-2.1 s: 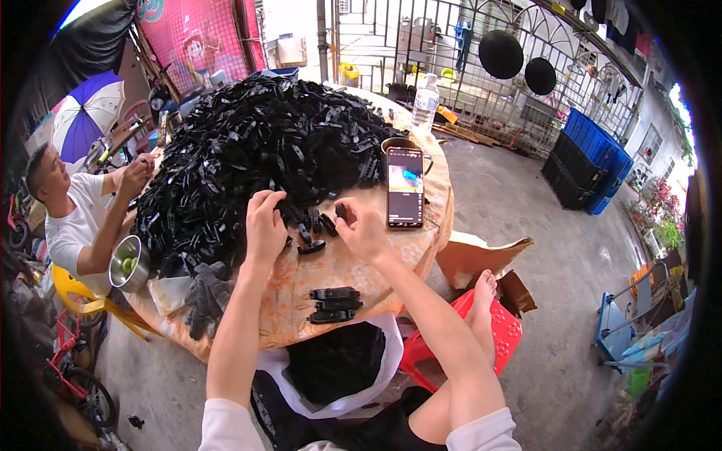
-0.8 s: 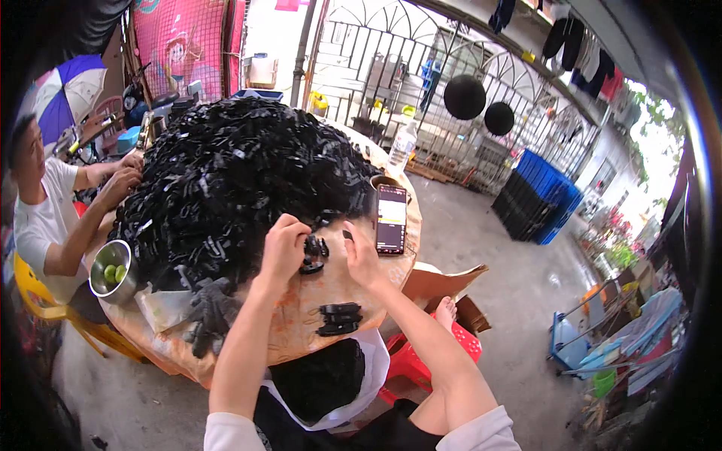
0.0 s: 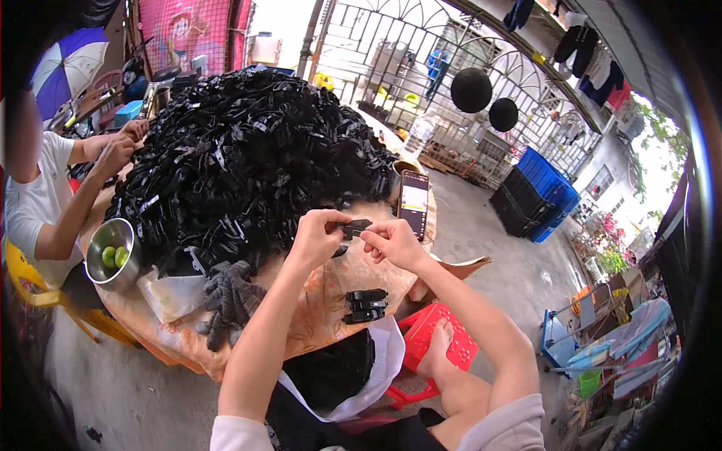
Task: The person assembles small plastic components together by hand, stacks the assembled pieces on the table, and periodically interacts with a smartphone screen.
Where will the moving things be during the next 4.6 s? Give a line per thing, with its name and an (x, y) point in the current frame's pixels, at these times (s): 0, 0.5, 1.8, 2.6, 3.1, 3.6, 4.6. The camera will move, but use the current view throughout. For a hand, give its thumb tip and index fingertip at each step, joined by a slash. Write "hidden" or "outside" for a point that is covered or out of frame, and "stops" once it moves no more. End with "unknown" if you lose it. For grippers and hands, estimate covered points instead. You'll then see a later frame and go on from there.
black plastic clip: (354, 228) (343, 235) (335, 234) (341, 227) (343, 228) (345, 229) (338, 235)
left hand: (336, 230)/(346, 222) (341, 236)/(345, 232) (326, 231)/(326, 227) (332, 221)/(333, 218) (334, 223)/(336, 218) stops
right hand: (361, 233)/(361, 241) (349, 241)/(349, 251) (528, 290)/(494, 317) (390, 219)/(436, 195) (389, 217)/(428, 191) (390, 214)/(426, 189) (338, 246)/(336, 224)

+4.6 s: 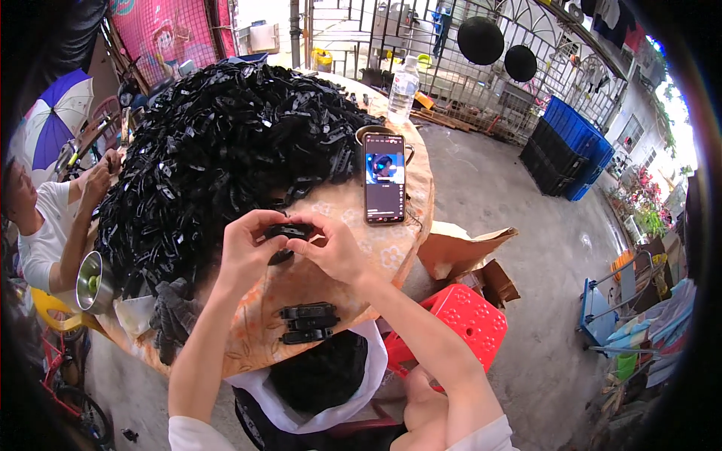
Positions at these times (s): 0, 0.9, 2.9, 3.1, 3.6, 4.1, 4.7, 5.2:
black plastic clip: (290, 232) (288, 237) (303, 288) stops
left hand: (283, 242)/(284, 220) (287, 242)/(288, 227) (303, 291)/(305, 284) (305, 289)/(317, 282) (305, 290)/(316, 270) (303, 292)/(314, 268) (303, 287)/(311, 264) (344, 166)/(348, 145)
right hand: (287, 247)/(290, 219) (294, 245)/(291, 234) (306, 227)/(310, 230) (314, 220)/(317, 214) (364, 190)/(419, 157) (362, 200)/(407, 166) (362, 199)/(406, 164) (359, 205)/(405, 169)

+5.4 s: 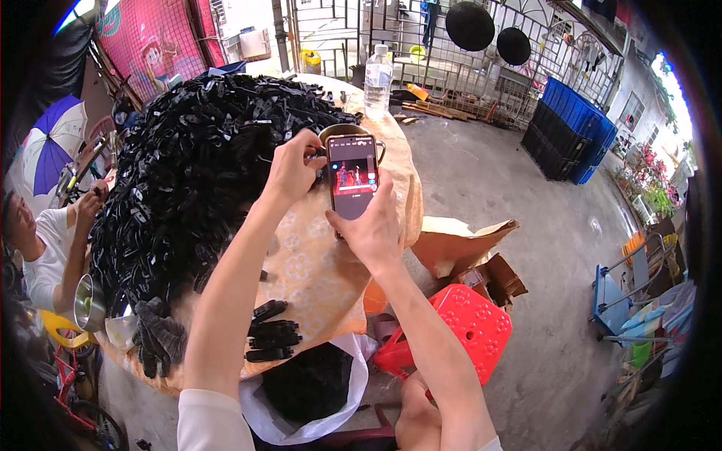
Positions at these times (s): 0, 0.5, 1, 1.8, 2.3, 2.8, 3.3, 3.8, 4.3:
smartphone: (352, 182) (355, 184) (342, 199) (344, 206) stops
metal mug: (341, 135) (343, 141) (327, 156) (336, 147) stops
black plastic clip: hidden hidden hidden hidden hidden (311, 219) (264, 216) (249, 218) (266, 239)
left hand: (323, 162)/(322, 144) (325, 164)/(327, 153) (313, 188)/(318, 172) (291, 237)/(304, 220) (317, 233)/(326, 213) (303, 231)/(298, 222) (260, 225)/(263, 211) (239, 231)/(243, 224) (247, 248)/(250, 238)
right hand: (331, 214)/(379, 169) (332, 215)/(382, 171) (326, 234)/(375, 181) (386, 192)/(371, 219) (385, 192)/(374, 199) (378, 217)/(373, 208) (366, 225)/(358, 213) (289, 248)/(284, 241) (287, 246)/(281, 237)

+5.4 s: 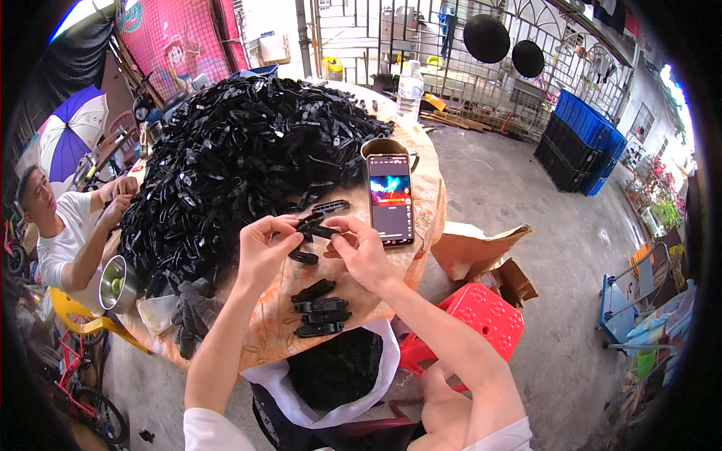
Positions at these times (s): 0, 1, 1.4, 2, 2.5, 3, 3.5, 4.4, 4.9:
black plastic clip: (315, 225) (312, 241) (311, 241) (309, 237) (312, 240) (298, 260) (303, 279) (307, 277) (307, 287)
left hand: (298, 236)/(293, 233) (301, 236)/(303, 234) (303, 239)/(308, 231) (304, 244)/(305, 225) (299, 235)/(302, 222) (283, 248)/(292, 238) (292, 257)/(296, 245) (290, 254)/(295, 238) (291, 254)/(295, 238)
right hand: (331, 238)/(325, 222) (315, 252)/(321, 237) (317, 251)/(317, 239) (310, 249)/(311, 232) (309, 247)/(306, 238) (309, 260)/(306, 254) (309, 271)/(309, 266) (310, 256)/(309, 264) (307, 271)/(310, 278)

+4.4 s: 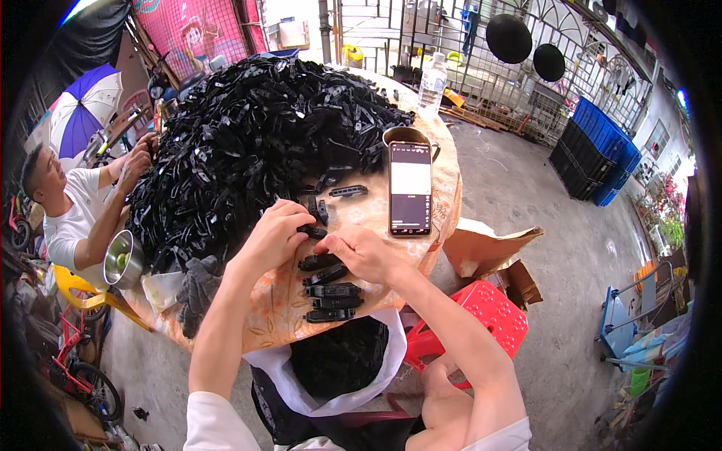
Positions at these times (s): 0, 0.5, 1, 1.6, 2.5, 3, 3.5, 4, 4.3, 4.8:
black plastic clip: (327, 275) (326, 281) (327, 288) stops
black plastic clip: (319, 262) (319, 272) (322, 277) stops
black plastic clip: (332, 290) (333, 293) (332, 299) (337, 302) stops
black plastic clip: hidden hidden hidden hidden (284, 206) (269, 186) (275, 183) (288, 191) (312, 207) (321, 225)
left hand: (303, 237)/(310, 221) (304, 237)/(310, 221) (305, 236)/(311, 224) (305, 237)/(311, 227) (289, 206)/(289, 195) (263, 193)/(261, 183) (274, 192)/(273, 181) (286, 202)/(285, 188) (305, 215)/(310, 200) (324, 248)/(330, 209)
right hand: (325, 240)/(322, 249) (320, 255)/(322, 262) (321, 261)/(329, 267) (318, 266)/(331, 270) (318, 273)/(322, 267) (327, 171)/(331, 144) (334, 174)/(333, 170) (319, 239)/(315, 218) (325, 243)/(322, 217) (319, 236)/(319, 227)

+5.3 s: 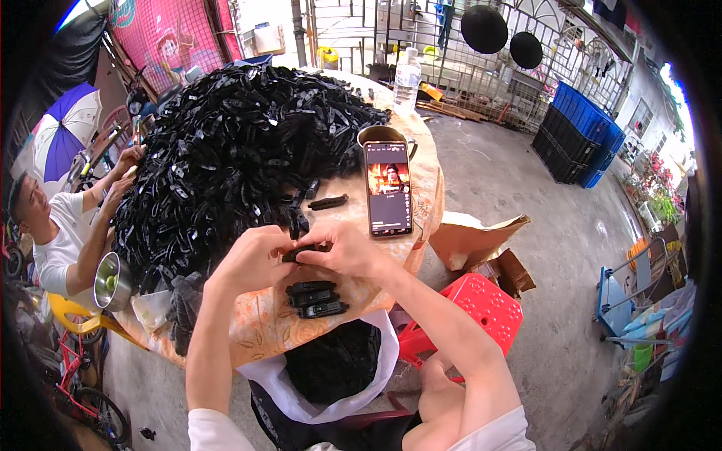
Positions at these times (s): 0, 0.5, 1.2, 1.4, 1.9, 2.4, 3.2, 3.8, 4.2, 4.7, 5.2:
left hand: (289, 263)/(290, 250) (295, 260)/(293, 251) (295, 259)/(291, 251) (299, 259)/(292, 252) (300, 261)/(294, 254) (304, 258)/(298, 251) (304, 267)/(300, 255) (294, 235)/(288, 213) (271, 213)/(272, 199) (279, 225)/(285, 212) (280, 218)/(287, 207)
right hand: (302, 257)/(296, 245) (304, 255)/(299, 245) (309, 255)/(305, 244) (313, 254)/(309, 244) (324, 259)/(306, 241) (330, 259)/(310, 239) (329, 184)/(327, 180) (311, 208)/(307, 202) (308, 207)/(303, 202) (298, 222)/(289, 224) (297, 221)/(292, 211)

